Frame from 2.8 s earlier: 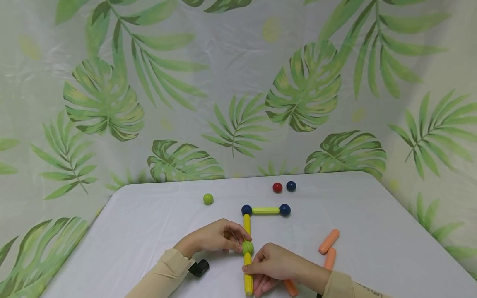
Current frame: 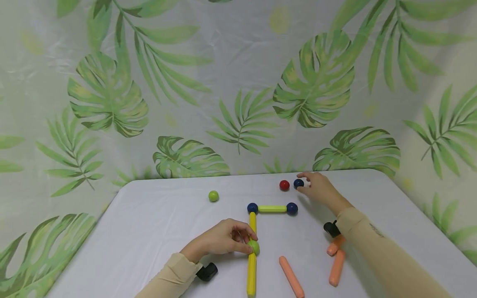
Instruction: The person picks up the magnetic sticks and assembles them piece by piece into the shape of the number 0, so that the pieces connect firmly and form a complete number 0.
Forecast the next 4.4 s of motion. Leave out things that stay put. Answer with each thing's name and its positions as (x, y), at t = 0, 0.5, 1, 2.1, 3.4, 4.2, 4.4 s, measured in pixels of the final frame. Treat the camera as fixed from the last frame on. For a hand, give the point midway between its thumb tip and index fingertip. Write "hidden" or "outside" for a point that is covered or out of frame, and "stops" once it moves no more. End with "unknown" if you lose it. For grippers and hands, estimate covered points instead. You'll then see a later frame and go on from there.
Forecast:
dark blue magnetic ball: (298, 184) (300, 186) (302, 190) (286, 224) (261, 296) (256, 297) (256, 297)
right hand: (300, 182) (299, 186) (300, 190) (284, 225) (262, 297) outside outside

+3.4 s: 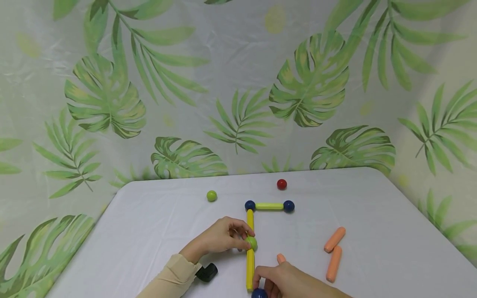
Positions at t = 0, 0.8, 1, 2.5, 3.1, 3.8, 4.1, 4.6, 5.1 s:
orange magnetic stick: (282, 259) (282, 259) (282, 259) (282, 259) (282, 259) (292, 277) (289, 275) (288, 280) (284, 291)
left hand: (256, 241) (256, 241) (256, 241) (252, 241) (256, 281) (260, 294) (260, 296) stops
right hand: (261, 295) (257, 297) outside (276, 281) (293, 274) (293, 279) (295, 282) (299, 284) (296, 293)

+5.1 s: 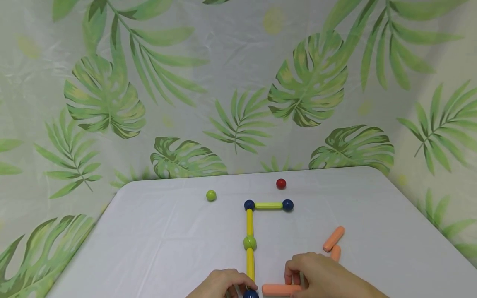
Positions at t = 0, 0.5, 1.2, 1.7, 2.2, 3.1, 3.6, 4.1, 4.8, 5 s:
green magnetic ball: (212, 195) (212, 195) (212, 195) (212, 195) (212, 195) (212, 195) (211, 196) (215, 205) (229, 203) (235, 204)
right hand: (294, 291) (289, 297) outside (280, 258) (246, 203) (215, 196) (213, 200) (217, 207) (231, 204) (237, 206)

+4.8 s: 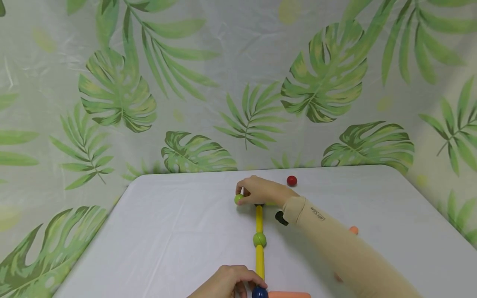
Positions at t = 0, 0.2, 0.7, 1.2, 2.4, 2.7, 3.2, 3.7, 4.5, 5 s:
green magnetic ball: (239, 199) (245, 201) (262, 211) (286, 230) (324, 290) (325, 296) (322, 297) stops
left hand: (265, 294) (265, 294) (265, 293) (265, 293) (266, 294) (266, 295) (266, 294) (266, 294) (277, 290) (286, 297)
right hand: (241, 201) (247, 203) (264, 214) (286, 232) (325, 291) outside outside outside (348, 243) (349, 239)

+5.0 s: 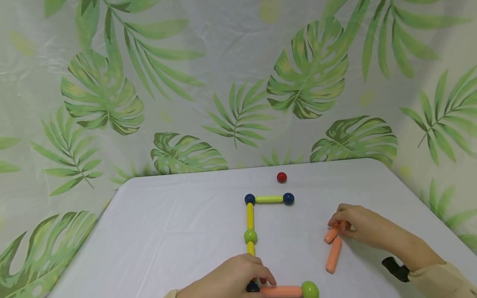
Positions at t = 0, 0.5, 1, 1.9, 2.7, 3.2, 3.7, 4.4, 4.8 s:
orange magnetic stick: (335, 232) (334, 230) (337, 223) (320, 236) (309, 254) (307, 256) (307, 258) (305, 258) (303, 258)
right hand: (336, 231) (335, 231) (338, 225) (322, 237) (312, 254) (310, 257) (309, 259) stops

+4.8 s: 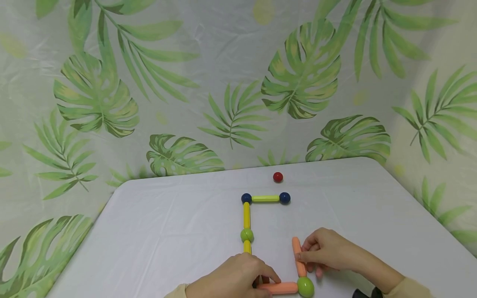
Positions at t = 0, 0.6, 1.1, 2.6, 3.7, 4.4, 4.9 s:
red magnetic ball: (278, 177) (278, 177) (278, 177) (277, 177) (292, 179) (300, 197) (298, 211)
left hand: (279, 287) (282, 287) (300, 281) (309, 282) stops
right hand: (302, 257) (305, 242) (302, 198) (278, 176) (292, 180) (301, 197) (298, 211)

